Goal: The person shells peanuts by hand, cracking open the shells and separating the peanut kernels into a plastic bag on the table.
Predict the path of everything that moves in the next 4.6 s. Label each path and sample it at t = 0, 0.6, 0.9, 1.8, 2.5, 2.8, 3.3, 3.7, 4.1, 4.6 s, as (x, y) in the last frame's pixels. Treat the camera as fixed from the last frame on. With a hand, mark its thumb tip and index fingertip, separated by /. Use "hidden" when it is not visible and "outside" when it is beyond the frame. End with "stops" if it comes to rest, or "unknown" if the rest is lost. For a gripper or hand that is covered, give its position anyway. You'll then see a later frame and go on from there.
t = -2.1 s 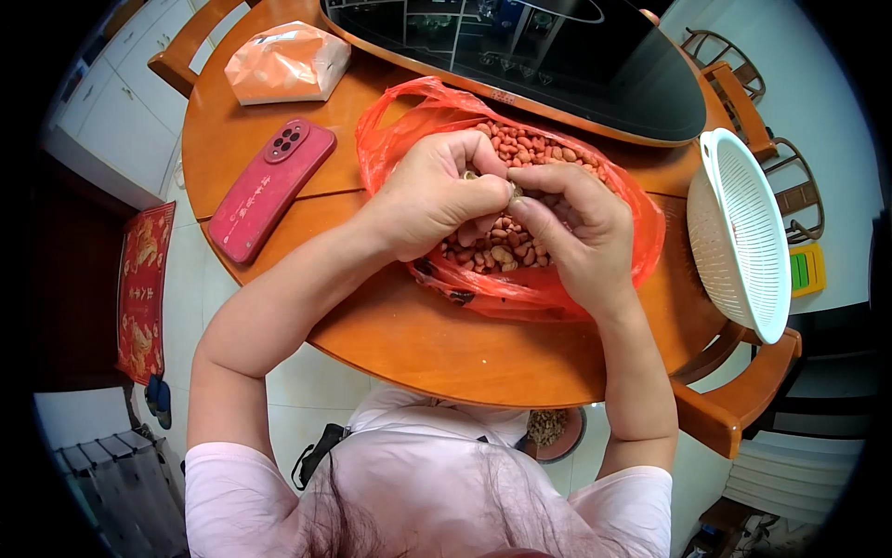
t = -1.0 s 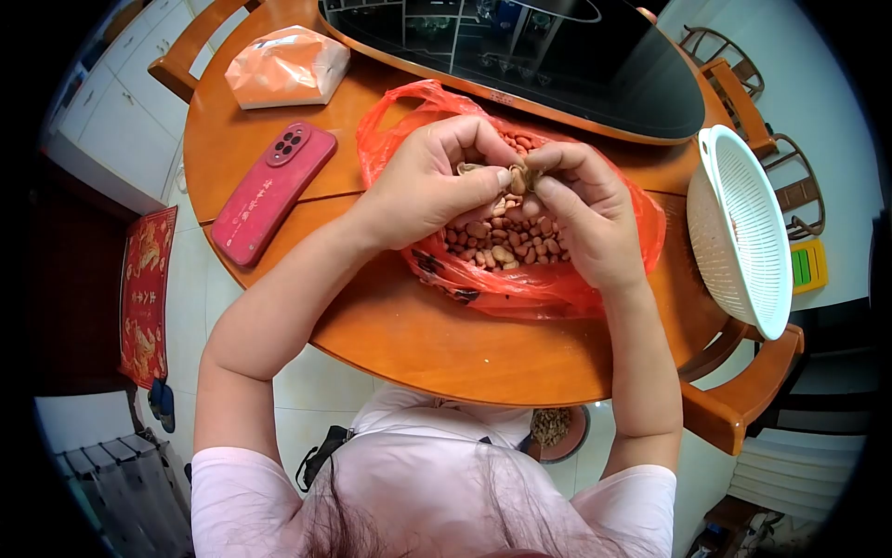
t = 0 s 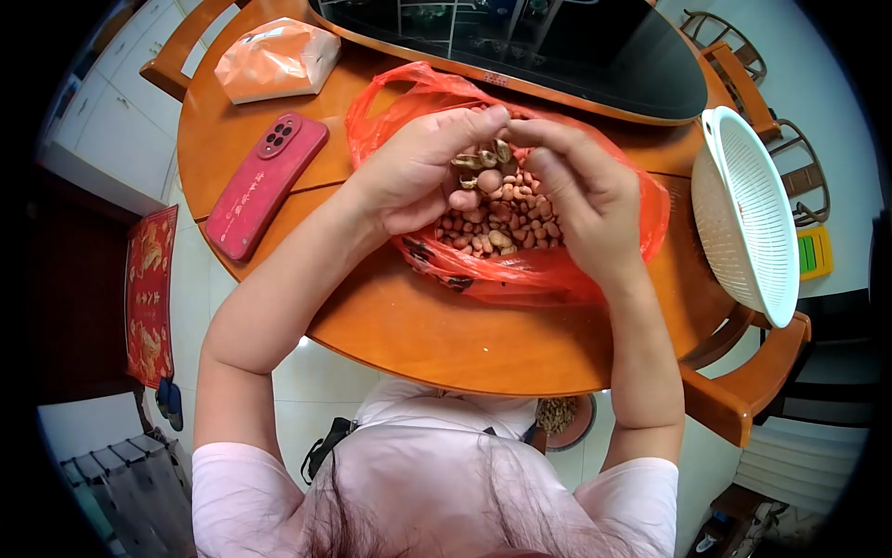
peanut pod: hidden hidden hidden (531, 149) (536, 142) (544, 151) (538, 148) (529, 139) (536, 152) (544, 165)
handful of empty peanut shells: (471, 166) hidden hidden (471, 133) (468, 190) (469, 199) (492, 191) (508, 195) (505, 189) (514, 203)
left hand: (494, 109)/(499, 142) (438, 114)/(458, 92) (451, 107)/(475, 91) (511, 130)/(524, 134) (520, 142)/(534, 154) (525, 151)/(533, 171) (518, 127)/(541, 182) (508, 119)/(542, 175) (527, 133)/(535, 170) (538, 150)/(543, 184)
right hand: (535, 154)/(528, 126) (574, 139)/(563, 117) (563, 150)/(559, 132) (522, 161)/(534, 130) (537, 152)/(538, 125) (539, 162)/(543, 146) (534, 159)/(534, 149) (532, 150)/(525, 147) (531, 161)/(544, 140) (539, 176)/(559, 165)

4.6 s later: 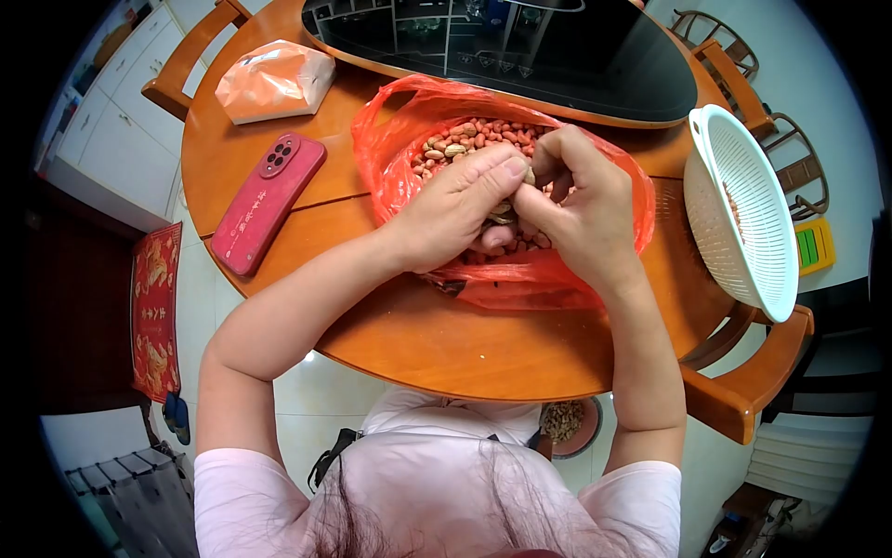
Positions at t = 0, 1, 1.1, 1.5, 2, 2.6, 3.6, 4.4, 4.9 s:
peanut pod: (528, 176) hidden hidden hidden (536, 161) (500, 163) hidden hidden hidden
peanut pod: hidden hidden hidden hidden hidden (546, 142) (533, 160) (541, 167) (523, 157)
handful of empty peanut shells: (500, 213) hidden hidden hidden (467, 176) (473, 184) (469, 201) (476, 209) (463, 163)
left hand: (521, 162)/(528, 194) (520, 158)/(520, 185) (515, 162)/(511, 181) (517, 167)/(504, 185) (478, 120)/(496, 139) (485, 122)/(528, 168) (515, 156)/(525, 163) (512, 164)/(521, 189) (508, 157)/(512, 160)
right hand: (525, 187)/(543, 174) (522, 192)/(538, 171) (521, 194)/(537, 173) (519, 199)/(538, 185) (534, 170)/(546, 149) (535, 154)/(547, 134) (530, 171)/(538, 152) (541, 175)/(542, 166) (532, 171)/(525, 148)

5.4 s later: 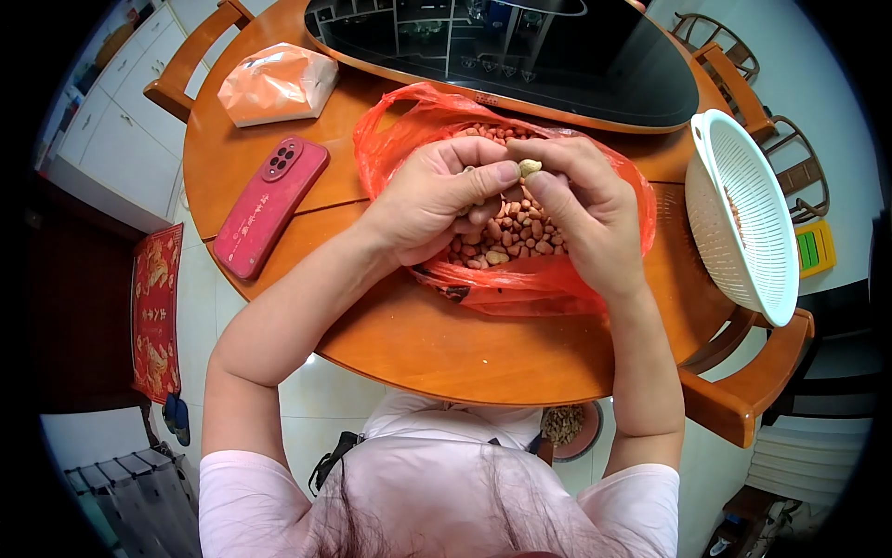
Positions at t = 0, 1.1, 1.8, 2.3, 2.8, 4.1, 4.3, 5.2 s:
peanut pod: (530, 167) (546, 187) (528, 188) (528, 202) (527, 206) (532, 218) (534, 215) (528, 172)
handful of empty peanut shells: (467, 172) (480, 223) (481, 219) (480, 221) (481, 210) (491, 240) (492, 239) (472, 179)
left hand: (508, 162)/(523, 166) (515, 177)/(524, 208) (517, 172)/(524, 201) (519, 188)/(523, 209) (518, 190)/(517, 210) (521, 190)/(522, 211) (524, 188)/(526, 205) (519, 185)/(517, 171)
right hand: (532, 180)/(521, 154) (539, 196)/(542, 183) (526, 202)/(545, 176) (525, 213)/(542, 188) (523, 219)/(540, 197) (522, 219)/(550, 216) (522, 215)/(550, 212) (547, 176)/(537, 161)

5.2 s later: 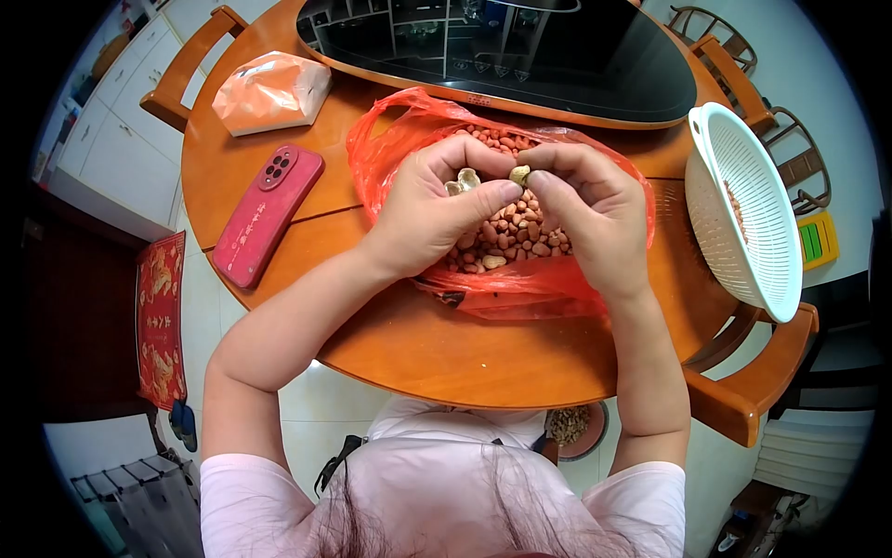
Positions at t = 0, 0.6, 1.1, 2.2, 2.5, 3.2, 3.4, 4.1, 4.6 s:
peanut pod: (520, 174) (517, 191) (519, 185) (504, 163) (515, 180) (513, 180) (516, 179) (512, 170) hidden
handful of empty peanut shells: (463, 183) (483, 203) (480, 188) (467, 163) (467, 174) (469, 170) (466, 169) (456, 162) (488, 216)
left hand: (510, 187)/(508, 173) (511, 207)/(503, 192) (521, 191)/(513, 189) (493, 154)/(501, 167) (503, 180)/(500, 181) (500, 167)/(497, 180) (501, 167)/(504, 176) (495, 162)/(505, 167) (496, 144)/(535, 199)
right hand: (539, 178)/(528, 163) (536, 196)/(533, 189) (533, 187)/(532, 186) (568, 160)/(553, 151) (525, 186)/(519, 167) (527, 178)/(511, 172) (531, 176)/(514, 164) (554, 155)/(531, 154) (674, 139)/(544, 109)

